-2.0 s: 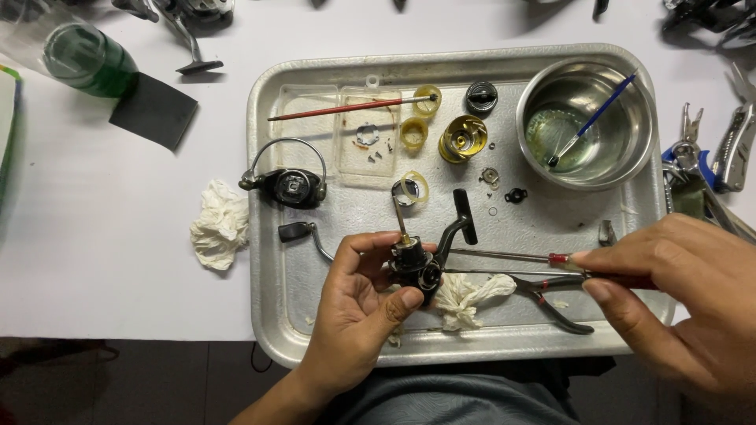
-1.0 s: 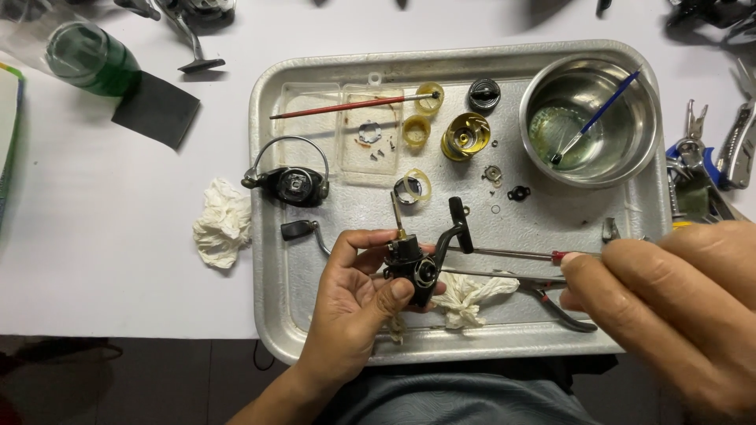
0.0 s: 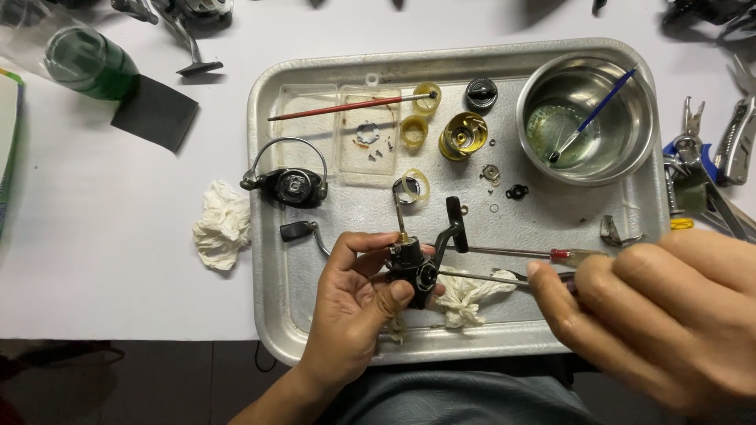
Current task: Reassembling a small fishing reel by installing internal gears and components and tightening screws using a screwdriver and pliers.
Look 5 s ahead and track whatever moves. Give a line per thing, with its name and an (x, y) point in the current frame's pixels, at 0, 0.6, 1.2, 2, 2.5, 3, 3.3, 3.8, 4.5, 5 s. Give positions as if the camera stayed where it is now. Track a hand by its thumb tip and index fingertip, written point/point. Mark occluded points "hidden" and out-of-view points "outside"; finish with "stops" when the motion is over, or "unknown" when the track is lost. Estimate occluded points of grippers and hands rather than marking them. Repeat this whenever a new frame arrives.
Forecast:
black fishing reel body: (416, 270) (414, 273) (414, 271) (408, 262) (396, 265) (397, 258) (405, 255) (404, 260) (412, 259) (407, 253)
screwdriver with red handle and silver shaft: (543, 284) (539, 289) (527, 293) (544, 286) (523, 298) (525, 297) (518, 297) (516, 292) (505, 290) (514, 281)
left hand: (407, 285)/(394, 247) (410, 291)/(393, 250) (413, 289)/(399, 246) (400, 274)/(389, 236) (378, 239)/(393, 225) (378, 228)/(398, 225) (384, 227)/(403, 228) (386, 231)/(403, 232) (392, 230)/(406, 230) (386, 220)/(398, 226)
right hand: (562, 293)/(540, 263) (543, 305)/(516, 275) (534, 300)/(494, 291) (524, 289)/(496, 278) (508, 314)/(514, 288) (511, 302)/(491, 281) (500, 309)/(475, 278) (504, 296)/(478, 287) (503, 284)/(465, 267) (508, 283)/(479, 274)

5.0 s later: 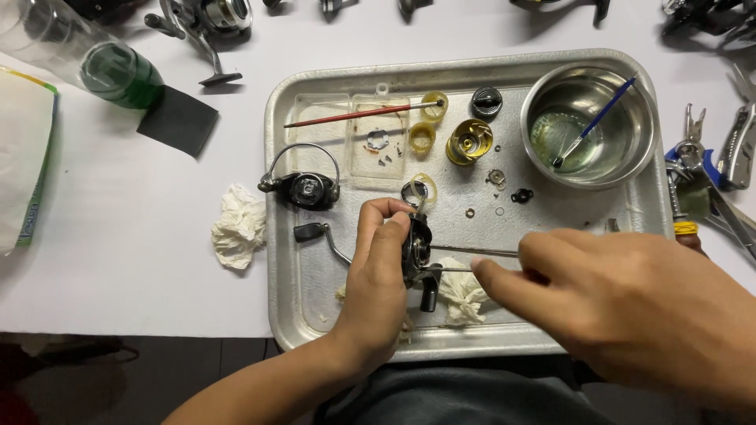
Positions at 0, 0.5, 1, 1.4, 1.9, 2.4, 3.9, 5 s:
black fishing reel body: (417, 250) (424, 253) (425, 246) (425, 248) (402, 266) (412, 278) (435, 285) (430, 268)
screwdriver with red handle and silver shaft: (520, 275) (501, 286) (504, 271) (494, 269) (532, 256) (557, 262) (554, 301) (529, 279)
left hand: (397, 219)/(408, 225) (401, 225)/(411, 222) (397, 217)/(410, 225) (401, 220)/(412, 217) (370, 223)/(407, 232) (391, 237)/(420, 244) (414, 260)/(429, 252) (400, 252)/(418, 225)
right hand: (514, 276)/(486, 268) (487, 279)/(470, 292) (499, 261)/(468, 251) (505, 280)/(483, 270) (553, 255)/(515, 227) (552, 275)/(523, 243) (548, 302)/(509, 272) (542, 287)/(514, 267)

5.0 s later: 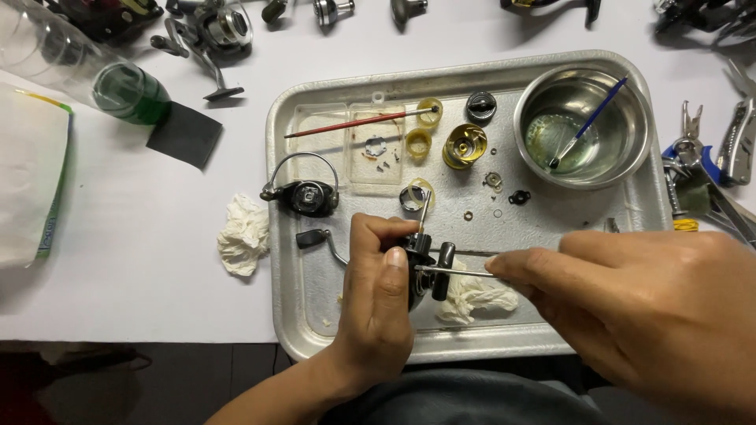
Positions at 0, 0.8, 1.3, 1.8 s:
black fishing reel body: (421, 269) (390, 264) (358, 248) (354, 241)
screwdriver with red handle and silver shaft: (514, 277) (597, 285) (603, 259) (546, 265)
left hand: (390, 254)/(409, 228) (359, 258)/(365, 229) (325, 255)/(324, 226) (324, 256)/(312, 223)
right hand: (527, 284)/(500, 266) (598, 298)/(574, 270) (631, 269)/(605, 260) (553, 277)/(545, 261)

